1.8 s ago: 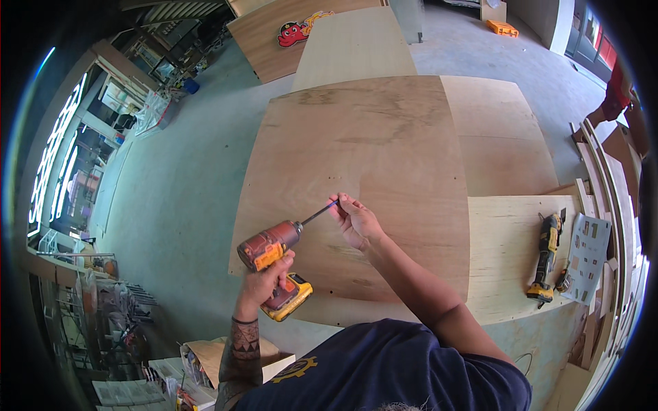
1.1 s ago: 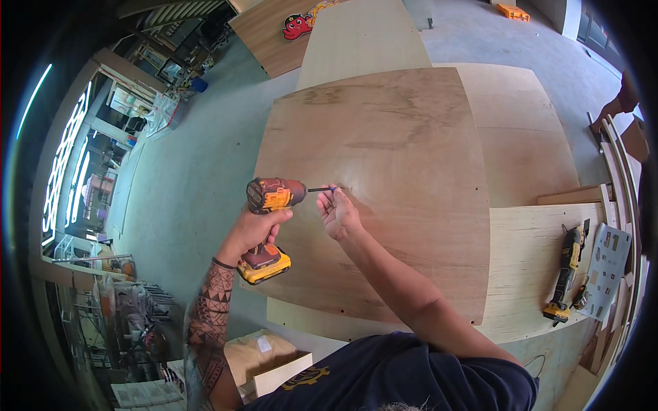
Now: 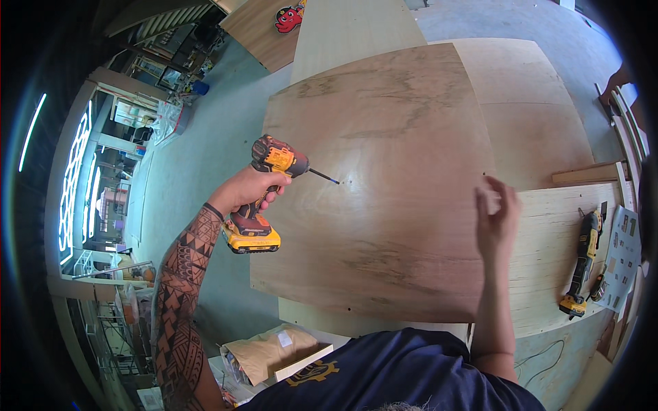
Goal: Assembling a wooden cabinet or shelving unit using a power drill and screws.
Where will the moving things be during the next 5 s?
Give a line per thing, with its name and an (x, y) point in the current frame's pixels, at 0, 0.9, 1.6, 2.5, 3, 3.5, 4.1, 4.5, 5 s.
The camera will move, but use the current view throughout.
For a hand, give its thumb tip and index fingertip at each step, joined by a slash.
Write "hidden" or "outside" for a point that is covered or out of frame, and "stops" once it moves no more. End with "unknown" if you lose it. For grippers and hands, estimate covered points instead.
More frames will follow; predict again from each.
red and yellow cordless impact driver: (271, 173) (278, 197) (333, 298) (361, 325) (351, 311) (363, 271) (409, 233) (401, 229) (400, 238)
left hand: (290, 180)/(281, 189) (298, 206)/(289, 211) (361, 326)/(349, 326) (397, 347)/(392, 333) (394, 329)/(390, 318) (410, 294)/(398, 293) (451, 262)/(430, 269) (440, 259)/(424, 266) (435, 269)/(422, 269)
right hand: (479, 194)/(489, 181) (449, 252)/(466, 252) (573, 197)/(572, 193) (465, 253)/(458, 254) (451, 243)/(443, 242) (441, 233)/(432, 229) (424, 286)/(422, 281) (414, 298)/(414, 291) (411, 296)/(411, 283)

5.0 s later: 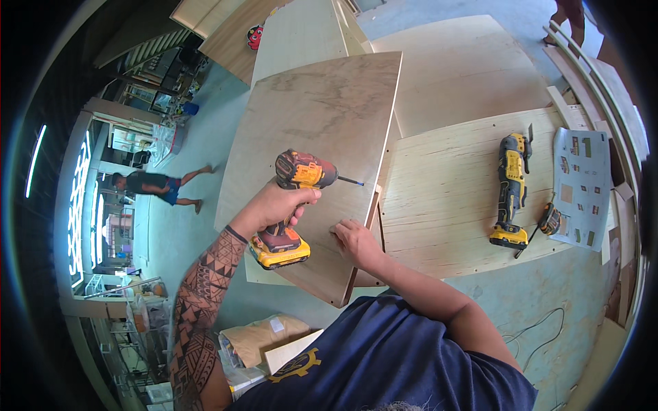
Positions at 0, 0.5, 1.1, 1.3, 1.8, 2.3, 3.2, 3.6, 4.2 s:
red and yellow cordless impact driver: (298, 185) (403, 220) (479, 195) (491, 196) (464, 208) stops
large plywood panel with boxed section: (311, 149) (311, 149) (331, 158) (338, 153) (328, 149) (303, 126) (186, 126) (260, 202) (278, 279)
left hand: (317, 199)/(313, 202) (332, 262)/(301, 199) (247, 235)/(243, 237) (252, 226)/(255, 230) (253, 222)/(250, 224) (257, 222)/(256, 222) (142, 272)/(148, 244) (156, 296)/(159, 273) (196, 346)/(195, 325)
right hand: (337, 241)/(335, 231) (424, 186)/(407, 186) (501, 148)/(488, 151) (525, 156)/(544, 155) (398, 130)/(406, 135) (340, 56)/(351, 70) (339, 37)/(317, 38) (429, 106)/(406, 88) (406, 281)/(387, 270)

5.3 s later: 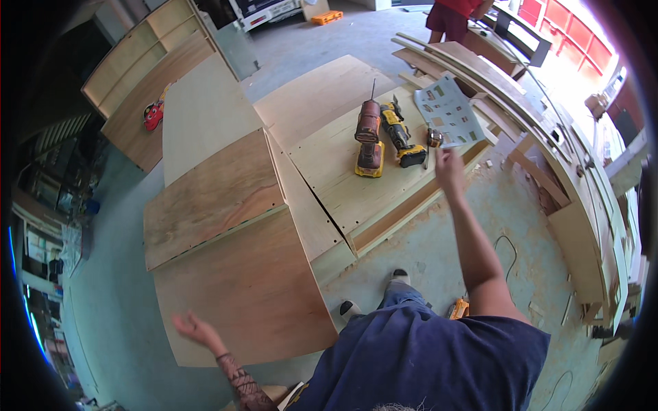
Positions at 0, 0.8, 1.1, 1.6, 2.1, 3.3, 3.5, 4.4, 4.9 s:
yellow and black tape measure: (435, 138) (382, 203) (350, 224) (235, 200) (235, 166) (250, 169) (248, 170) (254, 178) (249, 175)
left hand: (191, 308)/(177, 310) (394, 205)/(371, 197) (357, 231)/(340, 212) (244, 215)/(235, 212) (237, 175)/(220, 183) (246, 178)/(233, 185) (245, 179)/(231, 186) (255, 182)/(234, 188) (246, 180)/(231, 187)
right hand: (437, 155)/(444, 156) (392, 211)/(386, 198) (361, 209)/(358, 218) (347, 212)/(347, 205) (350, 215)/(352, 208) (349, 214)/(352, 210) (350, 216)/(352, 211) (350, 214)/(351, 208) (351, 211)/(353, 206)

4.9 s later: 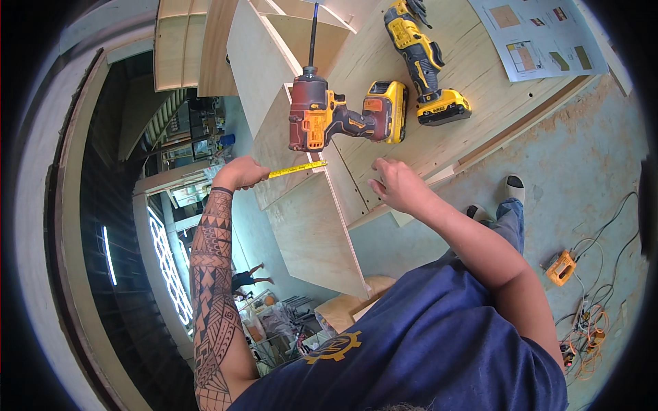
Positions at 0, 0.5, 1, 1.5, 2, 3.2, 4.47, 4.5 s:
yellow and black tape measure: (261, 176) (258, 177) (331, 217) (347, 276) (371, 287) (380, 310) stops
left hand: (266, 174)/(258, 183) (265, 175)/(255, 185) (327, 216)/(333, 210) (343, 275)/(345, 267) (362, 292)/(368, 286) (380, 310)/(386, 301) stops
right hand: (373, 182)/(380, 171) (373, 183)/(380, 173) (339, 206)/(344, 207) (327, 207)/(333, 211) (319, 133)/(327, 127) (341, 148)/(322, 141) stops

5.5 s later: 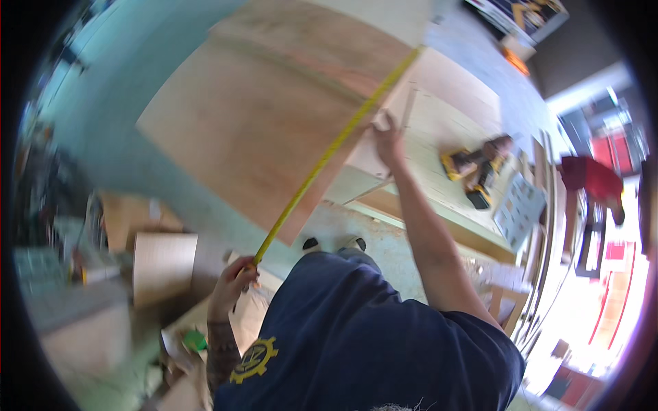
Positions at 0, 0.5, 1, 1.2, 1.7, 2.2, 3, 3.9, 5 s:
yellow and black tape measure: (250, 270) (328, 219) (404, 173) (412, 159) hidden hidden hidden hidden hidden
rectangular plywood board: hidden (562, 227) (562, 227) (562, 227) (562, 227) (562, 227) (562, 227) (562, 239) (561, 247)
left hand: (258, 267)/(262, 258) (319, 206)/(326, 194) (393, 155)/(393, 156) (405, 140)/(401, 144) (407, 140)/(406, 135) (403, 156)/(400, 138) (404, 164)/(399, 139) (401, 165)/(395, 142) (468, 232)/(469, 213)
right hand: (384, 124)/(391, 110) (357, 172)/(350, 160) (519, 234)/(531, 241) (517, 229)/(526, 235) (506, 250)/(511, 249) (511, 257)/(522, 255) (515, 287)/(508, 298) (534, 277)/(541, 276) (547, 298)/(546, 289)

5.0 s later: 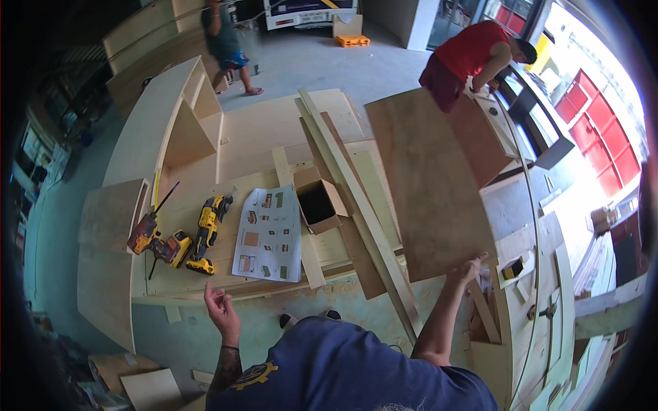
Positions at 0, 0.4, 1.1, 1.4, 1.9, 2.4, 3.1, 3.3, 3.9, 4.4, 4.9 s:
large plywood panel with boxed section: (106, 257) (106, 257) (106, 257) (106, 257) (106, 257) (106, 257) (106, 248) (102, 248) (109, 242) stops
rectangular plywood board: (432, 185) (467, 133) (135, 261) (127, 306) (116, 286) (114, 286) (116, 281) (117, 277) (108, 283) (114, 278) (114, 277)
left hand: (224, 300)/(206, 286) (250, 283)/(248, 272) (132, 322)/(123, 315) (127, 336)/(122, 333) (112, 312)/(109, 316) (111, 306)/(110, 312) (112, 322)/(116, 331) (118, 325)/(119, 332) (100, 328)/(95, 327) (98, 312)/(93, 305) (96, 311)/(92, 305)
right hand: (481, 249)/(474, 239) (507, 216)/(503, 206) (211, 249)/(210, 236) (155, 282)/(159, 282) (153, 289)/(159, 277) (152, 286)/(151, 266) (149, 281)/(153, 275) (153, 267)/(157, 258) (159, 306)/(154, 277) (169, 299)/(169, 272) (171, 300)/(172, 273)

